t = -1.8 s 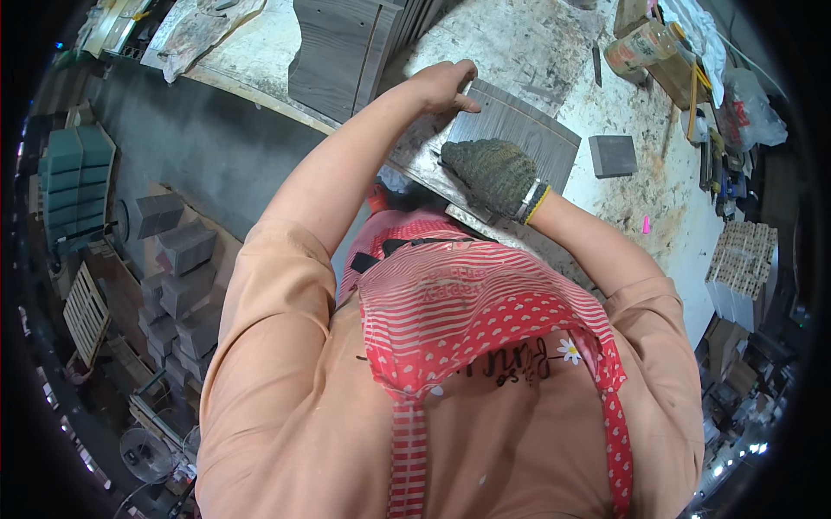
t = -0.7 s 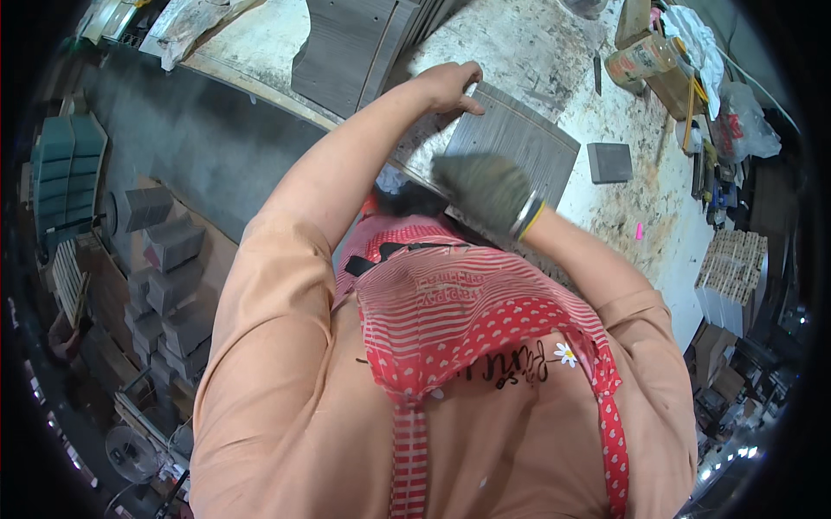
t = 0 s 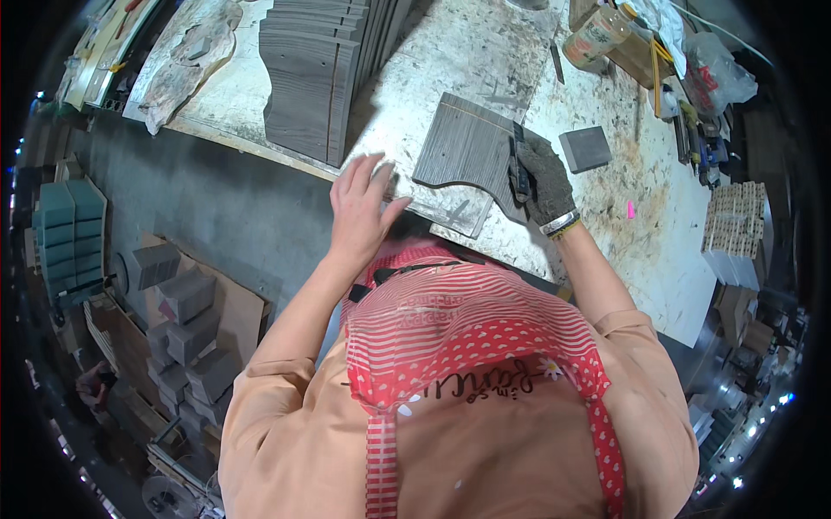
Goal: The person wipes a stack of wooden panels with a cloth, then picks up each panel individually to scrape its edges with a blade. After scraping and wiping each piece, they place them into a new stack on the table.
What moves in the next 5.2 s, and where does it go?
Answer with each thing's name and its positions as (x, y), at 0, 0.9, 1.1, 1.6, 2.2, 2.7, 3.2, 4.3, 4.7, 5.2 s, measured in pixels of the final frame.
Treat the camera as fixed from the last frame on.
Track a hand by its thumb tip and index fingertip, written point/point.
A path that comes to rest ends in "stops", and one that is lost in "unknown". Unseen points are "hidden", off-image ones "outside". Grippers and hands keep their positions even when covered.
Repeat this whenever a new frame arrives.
gray wood-grain panel with curved cutout: (478, 152) (533, 119) (536, 151) (511, 165) (515, 132) (464, 136) (464, 137) (457, 150) stops
black scraper blade: (521, 158) (613, 154) (614, 159) (629, 175) (611, 161) (545, 160) (522, 188) (460, 223) (452, 228) (441, 233)
left hand: (408, 203)/(393, 164) (493, 119)/(488, 103) (458, 103)/(461, 109) (410, 107)/(425, 103) (454, 130)/(458, 102) (460, 217)/(484, 201) (467, 225)/(480, 173) (451, 240)/(472, 176) (442, 244)/(469, 181) (439, 241)/(468, 183)
right hand: (519, 142)/(509, 140) (616, 142)/(613, 139) (626, 145)/(614, 131) (646, 166)/(608, 126) (627, 135)/(617, 131) (551, 145)/(547, 141) (526, 194)/(527, 196) (460, 251)/(470, 224) (456, 254)/(459, 235) (444, 252)/(450, 238)

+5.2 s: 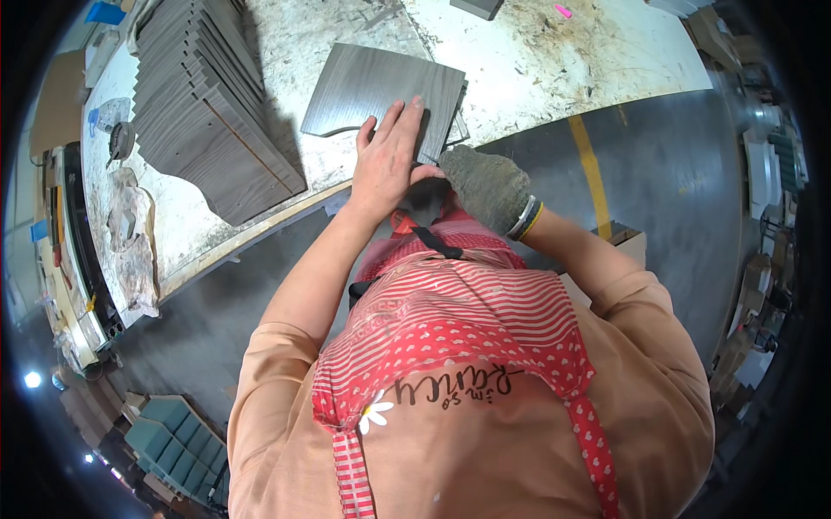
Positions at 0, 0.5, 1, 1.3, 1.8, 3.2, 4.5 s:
black scraper blade: (436, 162) (441, 161) (448, 130) (445, 142) (446, 155) hidden hidden
left hand: (442, 170)/(417, 102) (442, 172)/(420, 102) (441, 170)/(419, 98) (437, 171)/(418, 102) (433, 174)/(419, 102) (431, 174)/(417, 103) (424, 174)/(407, 111)
right hand: (454, 174)/(448, 159) (456, 177)/(448, 158) (461, 158)/(455, 142) (454, 166)/(452, 148) (457, 169)/(452, 142) (452, 179)/(445, 160) (460, 148)/(455, 130)

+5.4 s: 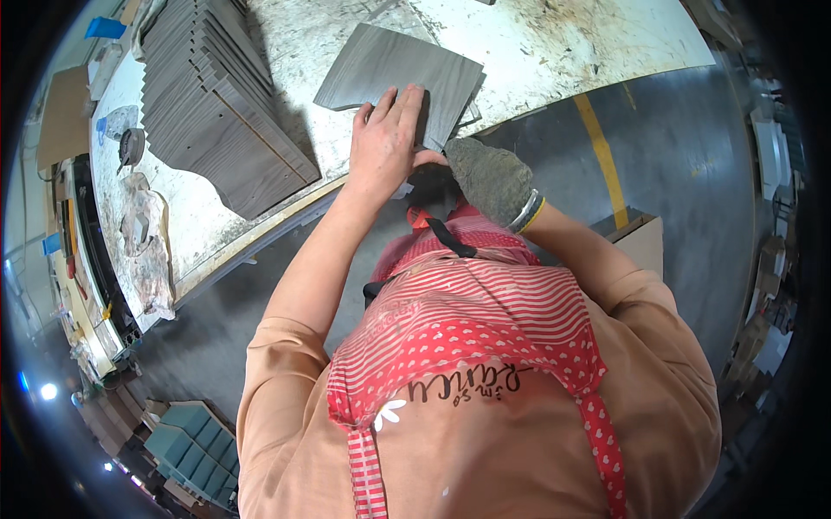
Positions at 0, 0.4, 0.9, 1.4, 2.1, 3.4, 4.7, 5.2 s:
black scraper blade: hidden hidden (445, 153) (458, 139) (486, 118) (472, 124) (476, 133) (477, 121)
left hand: (439, 156)/(417, 84) (443, 152)/(422, 82) (442, 150)/(423, 80) (446, 148)/(425, 79) (445, 156)/(445, 128) (431, 89)/(431, 51) (458, 52)/(448, 25) (457, 51)/(446, 24)
right hand: (456, 164)/(451, 146) (465, 156)/(462, 138) (467, 166)/(458, 146) (466, 160)/(457, 139) (484, 130)/(484, 126) (478, 141)/(477, 126) (477, 157)/(474, 140) (481, 139)/(481, 127)

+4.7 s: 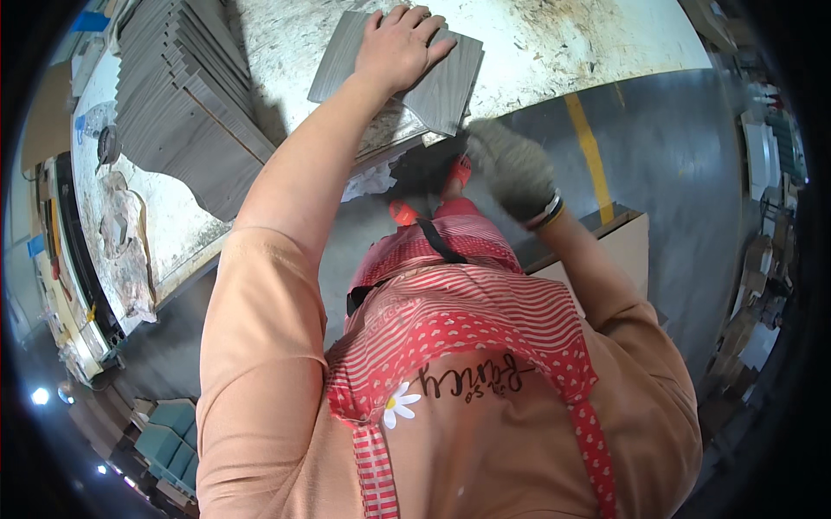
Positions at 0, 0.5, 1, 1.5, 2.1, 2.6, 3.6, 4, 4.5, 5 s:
gray wood-grain panel with curved cutout: (405, 71) (405, 73) (404, 73) (403, 72) (401, 70) (402, 64) (404, 72) (405, 48) outside (402, 15)
black scraper blade: (465, 131) (466, 118) hidden hidden hidden (502, 138) (503, 117) (519, 109) (520, 97) (524, 102)
right hand: (465, 156)/(462, 137) (470, 137)/(469, 124) (469, 150)/(458, 132) (472, 152)/(461, 135) (468, 173)/(463, 158) (502, 154)/(502, 146) (503, 122)/(502, 117) (516, 107)/(516, 103) (517, 92)/(517, 93) (521, 96)/(521, 96)

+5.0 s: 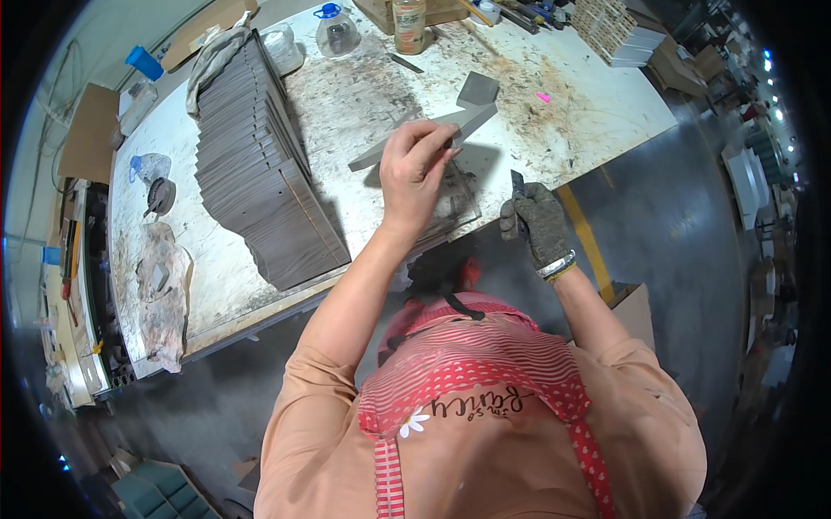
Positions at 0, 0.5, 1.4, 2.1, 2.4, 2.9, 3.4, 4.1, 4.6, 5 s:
gray wood-grain panel with curved cutout: (435, 140) (441, 176) (420, 168) (419, 168) (419, 167) (418, 167) (418, 166) (425, 179) (433, 135) (399, 137)
black scraper blade: (519, 201) (496, 192) (458, 231) (458, 234) (459, 227) (453, 235) (466, 221) (517, 215) (539, 127) (473, 79)
left hand: (452, 152)/(452, 129) (468, 234)/(480, 220) (455, 234)/(449, 186) (454, 236)/(449, 187) (454, 234)/(449, 187) (452, 236)/(447, 188) (451, 234)/(454, 192) (454, 242)/(458, 206) (419, 146)/(408, 128) (368, 139)/(351, 125)
right hand: (517, 196)/(517, 196) (495, 183)/(493, 181) (470, 241)/(466, 228) (470, 241)/(464, 227) (471, 230)/(468, 221) (469, 245)/(464, 234) (473, 236)/(472, 229) (515, 208)/(515, 209) (537, 115)/(531, 110) (470, 65)/(456, 66)

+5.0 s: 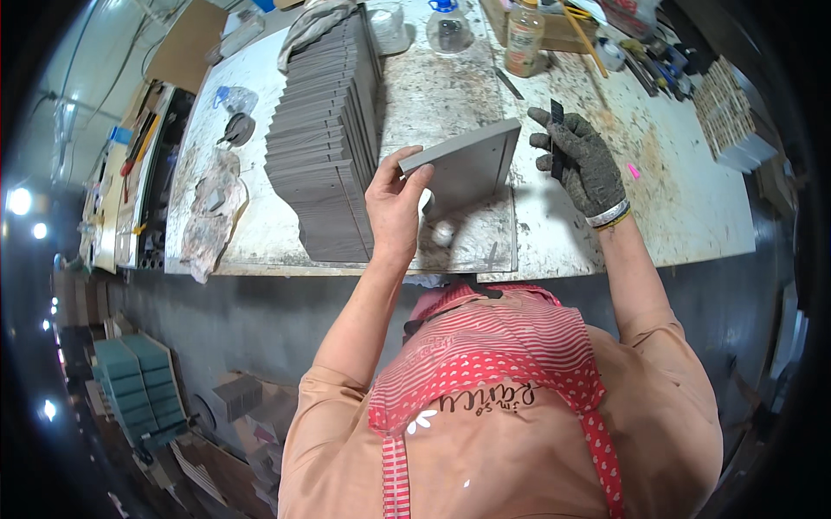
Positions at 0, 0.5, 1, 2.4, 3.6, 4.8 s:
gray wood-grain panel with curved cutout: (465, 169) (463, 169) (490, 176) (505, 187) (477, 167) (478, 169)
black scraper blade: (557, 139) (546, 137) (531, 125) (502, 196) (549, 168) (538, 178)
left hand: (429, 166)/(418, 145) (423, 177)/(410, 160) (458, 228)/(468, 168) (505, 95)/(515, 136) (462, 78)/(487, 114) (425, 74)/(462, 100)
right hand: (557, 123)/(545, 117) (545, 118)/(535, 115) (527, 112)/(523, 112) (530, 223)/(500, 192) (559, 201)/(557, 162) (499, 203)/(523, 162)

